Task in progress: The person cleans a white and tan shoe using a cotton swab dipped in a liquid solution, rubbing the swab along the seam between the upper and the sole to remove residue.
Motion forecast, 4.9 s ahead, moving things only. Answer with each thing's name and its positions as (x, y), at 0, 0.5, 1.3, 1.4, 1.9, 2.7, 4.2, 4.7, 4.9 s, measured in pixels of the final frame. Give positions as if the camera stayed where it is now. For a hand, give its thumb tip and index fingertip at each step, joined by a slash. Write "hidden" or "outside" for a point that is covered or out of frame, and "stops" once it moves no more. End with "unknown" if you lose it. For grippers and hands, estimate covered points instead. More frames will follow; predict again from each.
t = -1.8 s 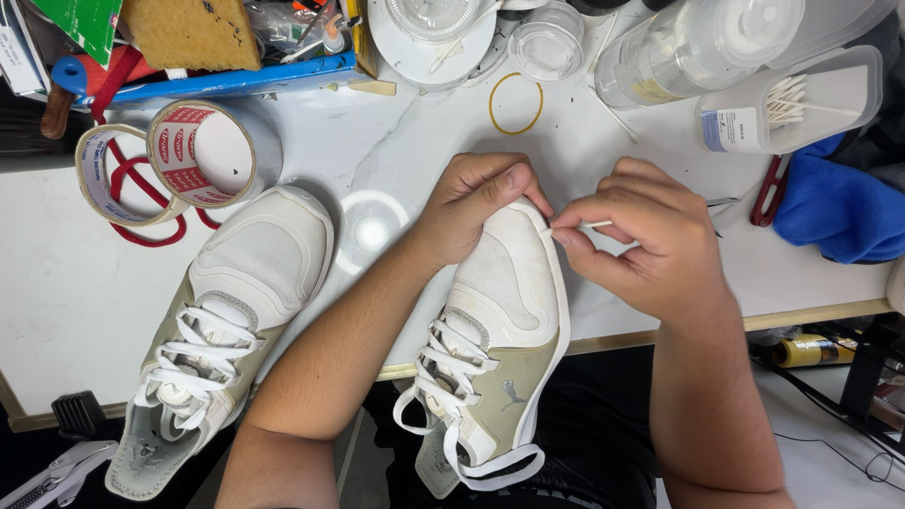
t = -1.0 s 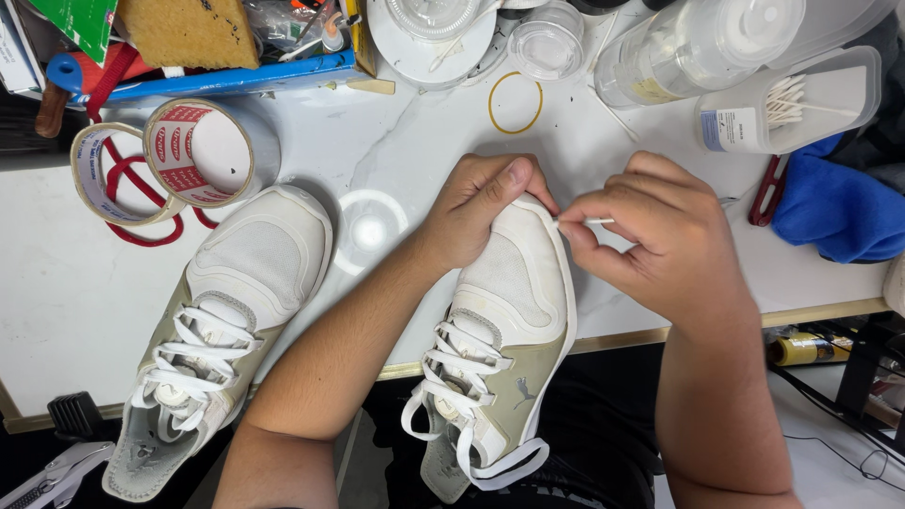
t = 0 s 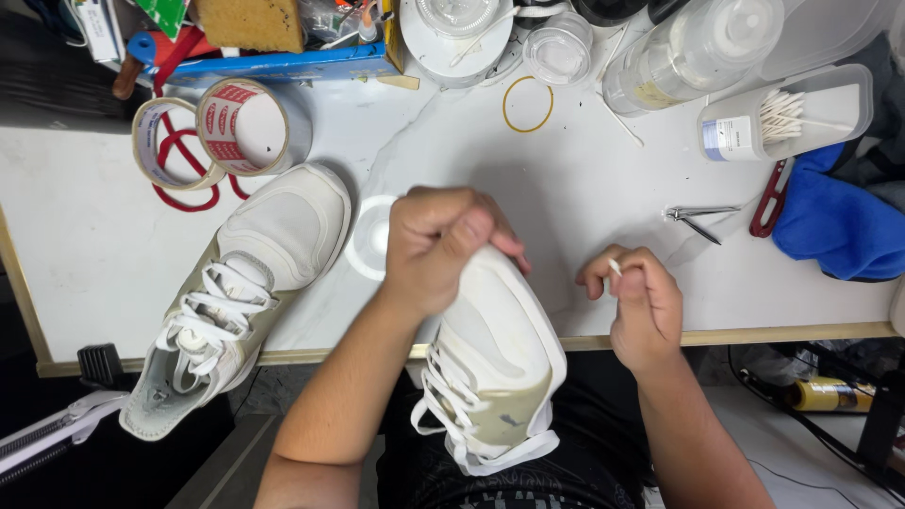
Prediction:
white and tan sneaker: (489, 368) (528, 431) (545, 425) (546, 421) (567, 404) (557, 381) (587, 376) stops
cotton swab: (617, 269) (685, 406) (685, 369) (686, 360) (656, 274) (636, 286) (648, 386) (636, 370) (633, 358)
left hand: (484, 216)/(502, 250) (578, 307)/(562, 338) (589, 296)/(592, 324) (582, 290)/(594, 317) (665, 408)/(639, 332) (611, 272)/(609, 239) (632, 435)/(617, 315) (646, 436)/(627, 322) (641, 434)/(624, 317)
right hand: (633, 273)/(612, 287) (608, 421)/(655, 420) (608, 383)/(672, 392) (603, 375)/(670, 388) (670, 308)/(613, 279) (614, 346)/(607, 309) (629, 367)/(645, 351) (629, 357)/(642, 342) (631, 341)/(646, 336)

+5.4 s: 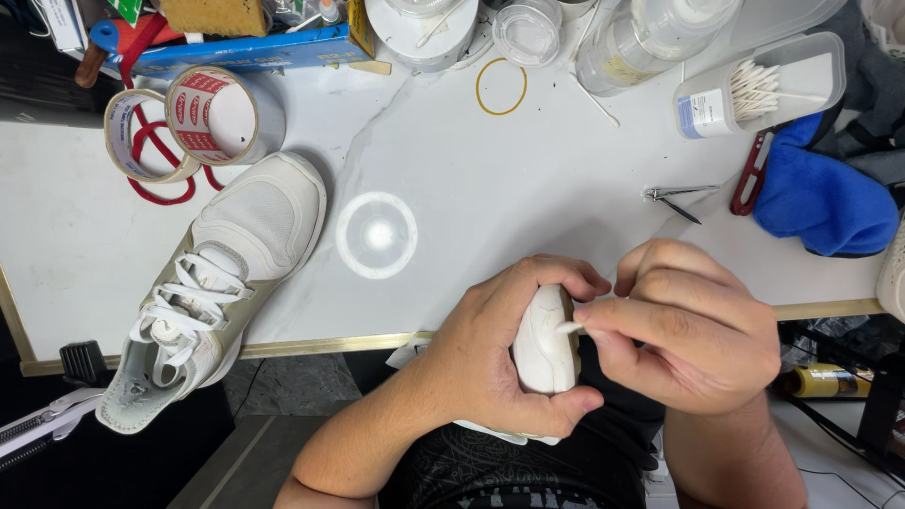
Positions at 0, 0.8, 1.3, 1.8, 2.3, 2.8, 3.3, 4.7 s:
white and tan sneaker: (543, 351) (541, 364) (544, 391) (551, 377) (536, 353) (513, 348) (513, 331) (493, 326)
cotton swab: (583, 327) (582, 361) (586, 343) (588, 372) (575, 356) (624, 269) (619, 247) (798, 43)
left hand: (597, 412)/(578, 296) (591, 427)/(589, 286) (594, 454)/(595, 308) (606, 442)/(598, 299) (586, 421)/(592, 282) (565, 296)/(612, 237) (531, 199)/(609, 252) (535, 153)/(551, 209)
right hand: (578, 316)/(593, 301) (577, 344)/(589, 327) (588, 322)/(604, 320) (594, 345)/(604, 345) (573, 353)/(588, 334) (594, 262)/(604, 242) (592, 243)/(592, 226) (788, 78)/(775, 64)

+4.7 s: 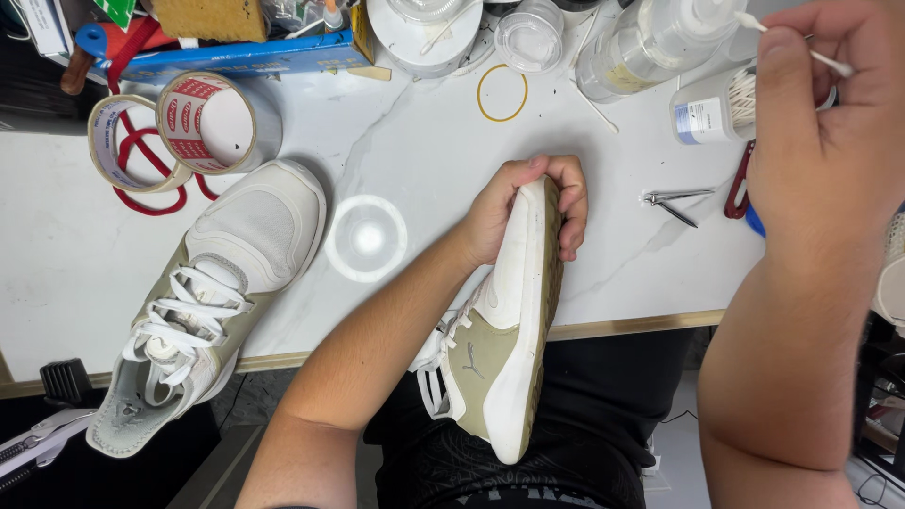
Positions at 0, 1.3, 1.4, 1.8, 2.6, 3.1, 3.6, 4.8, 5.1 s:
cotton swab: (796, 45) (568, 263) (567, 258) (569, 243) (592, 198) (590, 188) (587, 217) (546, 331) (549, 324)
left hand: (541, 153)/(556, 207) (541, 152)/(555, 205) (541, 154)/(557, 207) (540, 153)/(556, 208) (549, 152)/(566, 203) (549, 158)/(591, 204) (545, 156)/(562, 210) (542, 151)/(554, 204) (541, 151)/(555, 204)
right hand: (786, 79)/(773, 65) (559, 263)/(566, 248) (561, 253)/(562, 243) (564, 237)/(566, 229) (575, 197)/(568, 186) (577, 191)/(570, 182) (564, 217)/(563, 204) (546, 325)/(542, 320) (548, 309)/(550, 309)

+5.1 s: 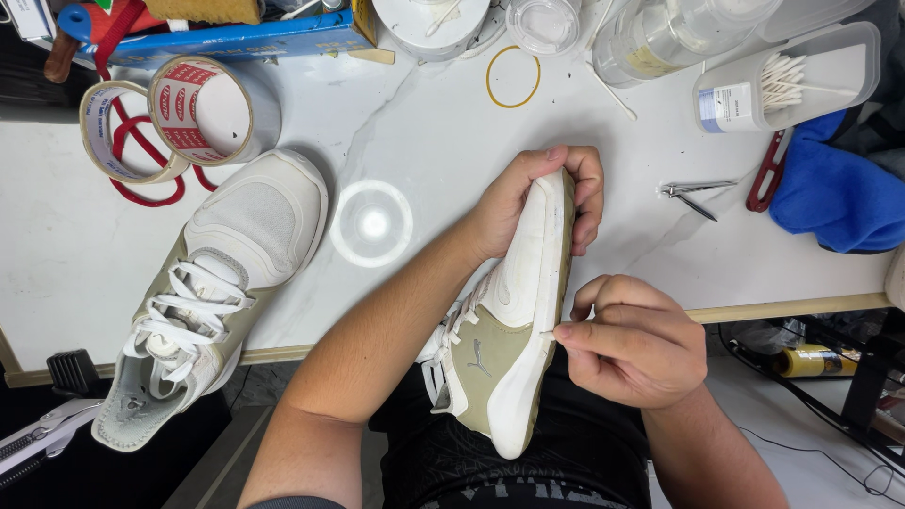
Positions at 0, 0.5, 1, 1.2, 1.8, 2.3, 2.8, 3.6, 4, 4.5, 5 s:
white and tan sneaker: (503, 318) (506, 320) (507, 320) (505, 320) (504, 319) (509, 318) (516, 315) (476, 287) stops
cotton swab: (563, 335) (580, 267) (585, 278) (573, 336) (562, 342) (573, 348) (593, 332) (531, 321) (521, 333) (504, 370) (516, 351)
left hand: (559, 146)/(572, 202) (561, 146)/(574, 202) (561, 150)/(573, 203) (560, 150)/(573, 203) (557, 150)/(570, 203) (565, 146)/(574, 196) (555, 140)/(570, 178) (483, 96)/(512, 142) stops
right hand: (563, 317)/(565, 319) (576, 265)/(579, 255) (578, 268)/(582, 260) (570, 325)/(567, 322) (564, 330)/(563, 326) (567, 341)/(572, 334) (589, 321)/(599, 320) (533, 320)/(536, 313) (531, 331)/(523, 328) (513, 375)/(507, 363) (525, 349)/(516, 346)

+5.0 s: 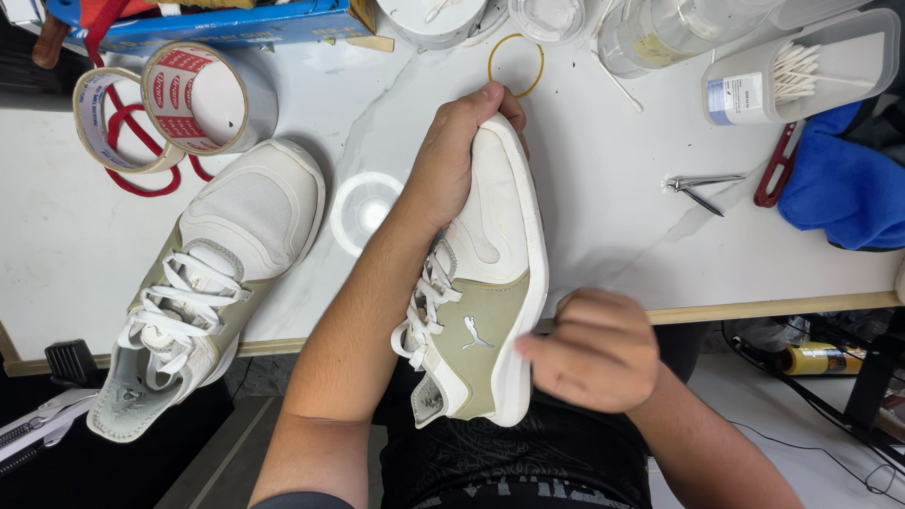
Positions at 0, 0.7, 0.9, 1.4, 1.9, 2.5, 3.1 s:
white and tan sneaker: (484, 280) (462, 252) (452, 240) (461, 263) (464, 271) (518, 325) (567, 349)
cotton swab: (520, 346) (583, 293) (585, 289) (599, 287) (598, 322) (683, 348) (791, 435)
left hand: (489, 85)/(519, 133) (417, 43)/(458, 89) (369, 44)/(412, 68) (369, 125)/(351, 52) (502, 398)/(460, 378) (537, 463)/(527, 403) outside/(563, 387)
right hand: (529, 344)/(520, 341) (589, 307)/(570, 293) (601, 291)/(575, 305) (568, 326)/(593, 307) (560, 338)/(590, 329) (668, 375)/(653, 360) outside/(722, 413)

